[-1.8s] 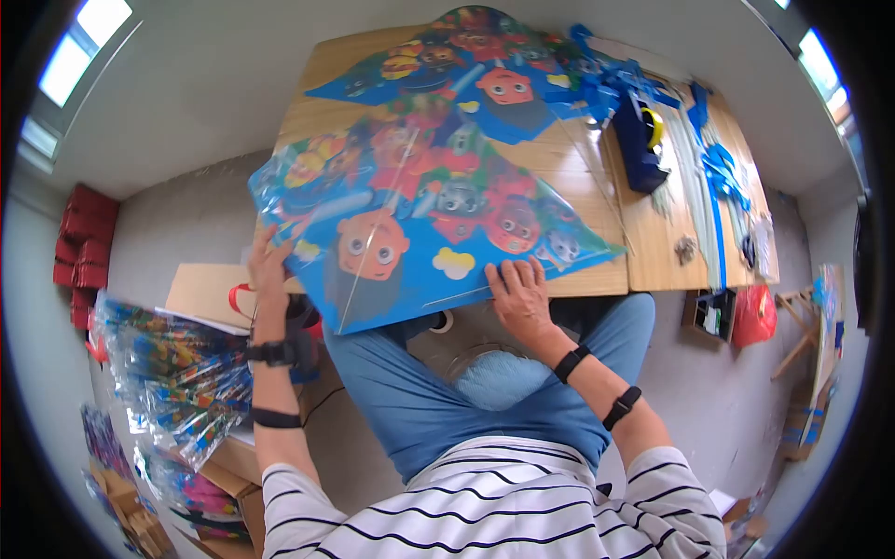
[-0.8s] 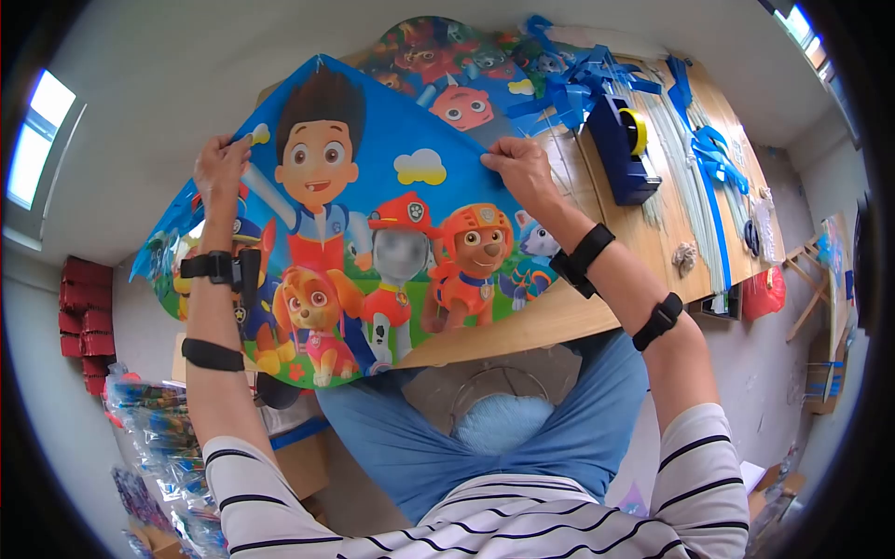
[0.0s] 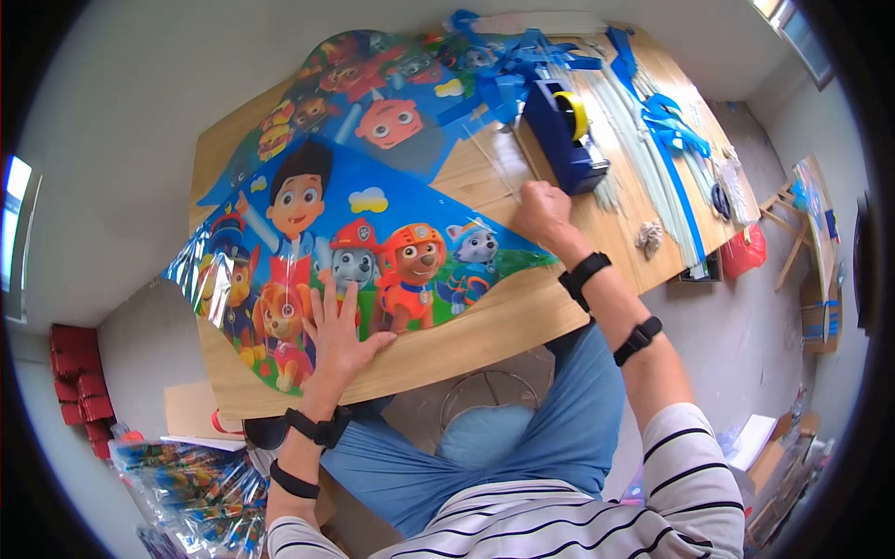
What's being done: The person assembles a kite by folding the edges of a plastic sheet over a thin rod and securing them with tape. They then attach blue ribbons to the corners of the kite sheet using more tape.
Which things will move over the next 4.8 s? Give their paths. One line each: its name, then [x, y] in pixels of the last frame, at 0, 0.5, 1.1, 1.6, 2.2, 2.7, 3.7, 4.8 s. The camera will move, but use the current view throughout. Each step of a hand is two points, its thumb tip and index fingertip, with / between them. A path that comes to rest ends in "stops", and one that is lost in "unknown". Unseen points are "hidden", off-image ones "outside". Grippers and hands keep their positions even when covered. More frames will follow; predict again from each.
long blue ribbon: hidden hidden hidden [475, 111] [466, 121] [449, 320] [432, 366] [435, 380]
thin pale rods: [512, 165] [578, 129] [601, 130] [593, 101] hidden hidden hidden hidden
left hand: [389, 339]/[350, 286] [400, 350]/[370, 287] unknown
right hand: [528, 207]/[526, 204] [599, 159]/[602, 160] [628, 173]/[626, 171] [608, 113]/[605, 114] [460, 164]/[464, 158] [467, 386]/[468, 368] [567, 398]/[564, 386] [473, 436]/[470, 421]

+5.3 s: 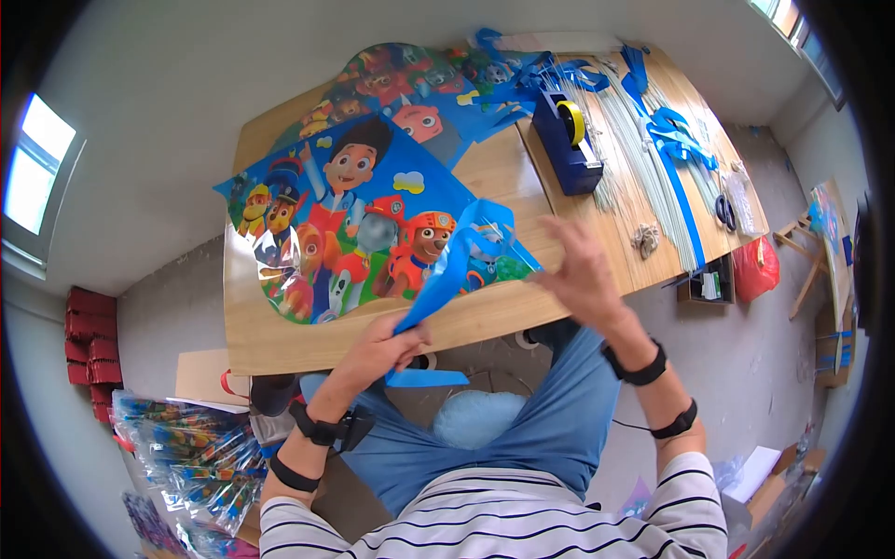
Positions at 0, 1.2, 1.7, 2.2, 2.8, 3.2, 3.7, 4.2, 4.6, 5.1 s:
long blue ribbon: [447, 273] [401, 40] [423, 82] [423, 82] [423, 82] [423, 82] [423, 82] [423, 82] hidden hidden
blue ribbon strip: hidden hidden [496, 120] [489, 99] [377, 276] [463, 354] [492, 357] [500, 390] [424, 351] [457, 351]
left hand: [420, 333]/[423, 342] [372, 326]/[346, 285] [386, 335]/[362, 289] [387, 336]/[362, 289] [383, 304]/[356, 261] [417, 323]/[402, 274] [393, 299]/[366, 275] [414, 312]/[405, 290] [369, 297]/[351, 270] [449, 323]/[434, 290]
right hand: [536, 274]/[545, 223] [425, 46]/[432, 34] [503, 115]/[499, 113] [499, 111]/[496, 105] [399, 277]/[399, 283] [464, 335]/[459, 340] [510, 337]/[512, 336] [489, 346]/[488, 349] [459, 400]/[467, 395] [469, 349]/[463, 336]

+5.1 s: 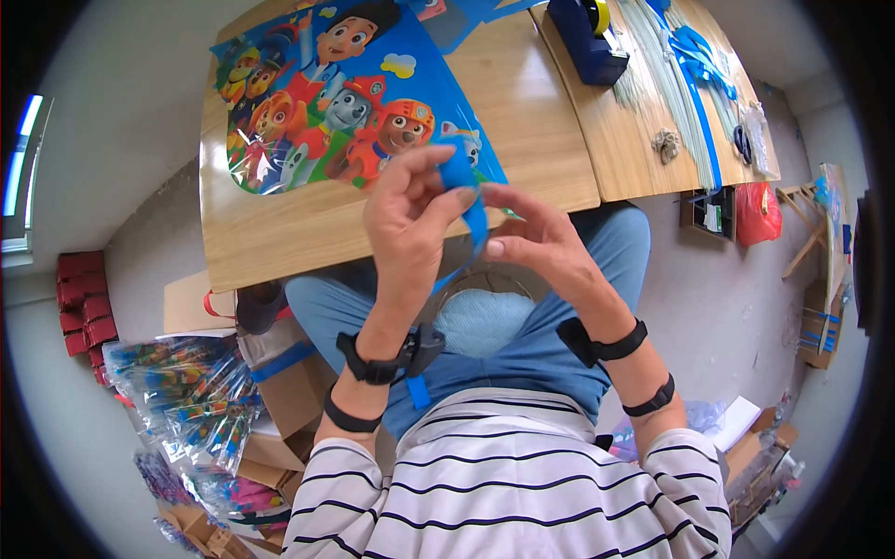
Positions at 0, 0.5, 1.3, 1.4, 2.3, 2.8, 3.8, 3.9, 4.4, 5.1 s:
blue ribbon strip: [473, 231] [520, 274] [508, 266] [514, 272] [521, 269] [521, 271] [515, 270] [514, 276] [483, 188] [483, 187]
left hand: [465, 192]/[447, 149] [406, 175]/[381, 138] [502, 243]/[496, 206] [505, 243]/[500, 205] [507, 239]/[500, 202] [512, 239]/[496, 202] [514, 236]/[500, 198] [514, 240]/[501, 199] [514, 247]/[502, 202] [513, 238]/[498, 197]
right hand: [489, 228]/[479, 213] [503, 256]/[506, 267] [498, 256]/[495, 261] [499, 252]/[494, 256] [505, 243]/[498, 243] [504, 245]/[496, 244] [528, 229]/[536, 221] [525, 205]/[535, 198] [487, 177]/[500, 172] [487, 176]/[499, 170]

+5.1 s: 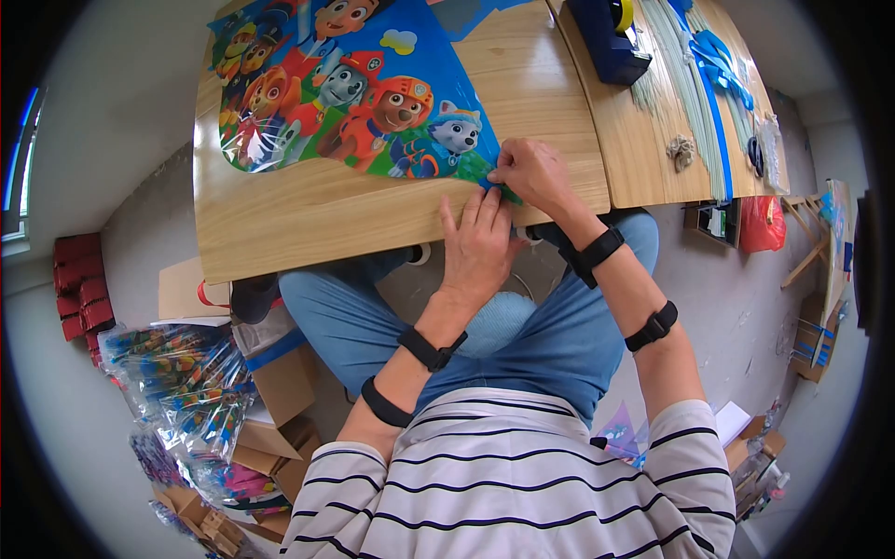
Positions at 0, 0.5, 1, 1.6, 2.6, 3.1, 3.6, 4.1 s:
right hand: [494, 174]/[508, 169] [494, 175]/[508, 170] [494, 174]/[509, 170] [493, 175]/[508, 171] [518, 184]/[525, 176] [513, 176]/[525, 172] [494, 177]/[509, 173] [494, 178]/[509, 173]

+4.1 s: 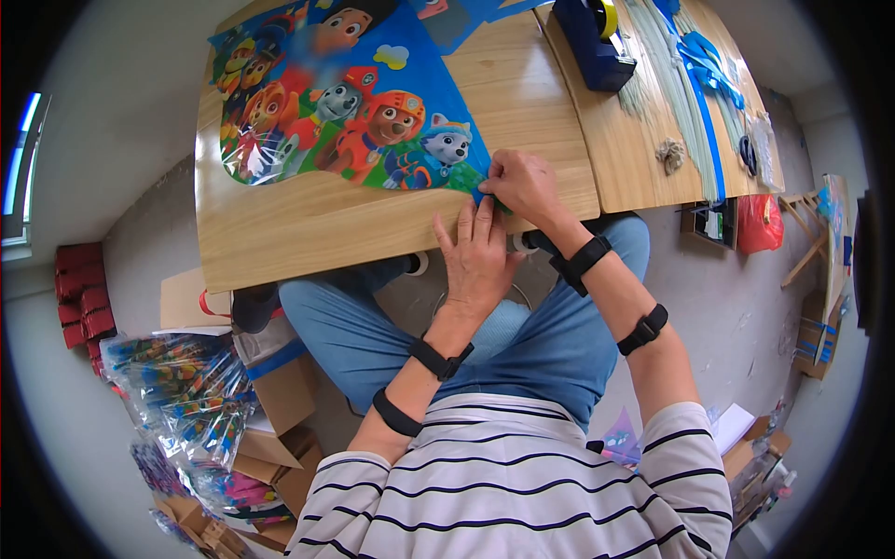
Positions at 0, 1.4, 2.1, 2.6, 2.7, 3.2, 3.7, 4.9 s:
piece of clear tape: hidden [627, 62] [623, 82] [617, 84] [615, 83] [606, 110] [476, 161] [467, 183]
right hand: [484, 187]/[499, 182] [630, 49]/[633, 54] [630, 80]/[621, 84] [621, 84]/[619, 82] [617, 82]/[617, 80] [609, 106]/[608, 99] [493, 163]/[488, 163] [481, 174]/[474, 173]

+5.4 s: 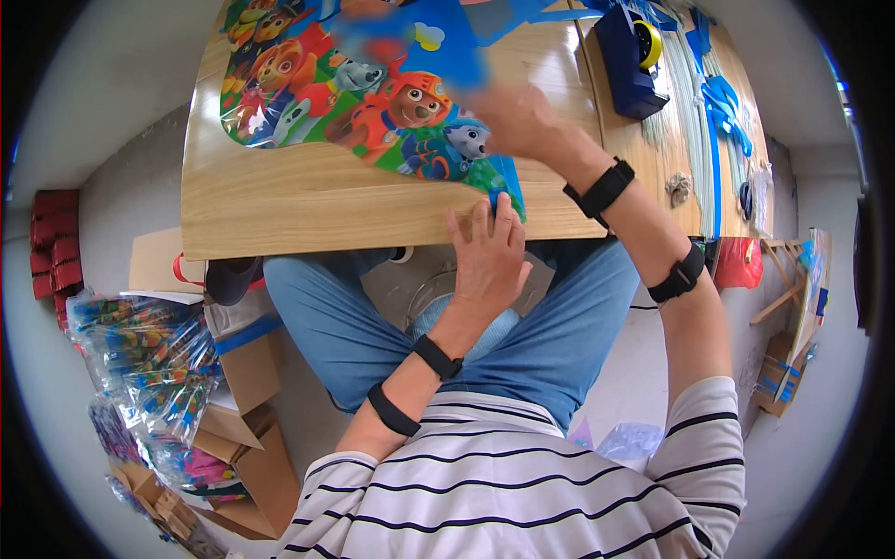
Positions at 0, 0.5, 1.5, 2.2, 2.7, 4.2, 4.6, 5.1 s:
blue cartoon-printed kite sheet: [364, 73] [364, 73] [454, 46] [406, 30] [416, 49] stops
blue ribbon strip: [496, 200] [496, 198] [643, 189] [582, 139] [582, 139] [582, 139] [582, 139] hidden
blue ribbon strip: [562, 15] [562, 15] [562, 15] [562, 15] [562, 15] [469, 185] [456, 237] [495, 158]
left hand: [525, 266]/[514, 213] [522, 266]/[513, 213] [392, 179]/[357, 126] [354, 196]/[320, 152] [381, 221]/[348, 176] [416, 213]/[429, 189] [460, 233]/[497, 224] [545, 218]/[504, 148]
right hand: [487, 142]/[488, 125] [500, 178]/[519, 165] [690, 12]/[682, 3] [450, 86]/[448, 69] [575, 44]/[574, 34] [431, 321]/[425, 310] [483, 310]/[477, 318] [524, 234]/[544, 249]

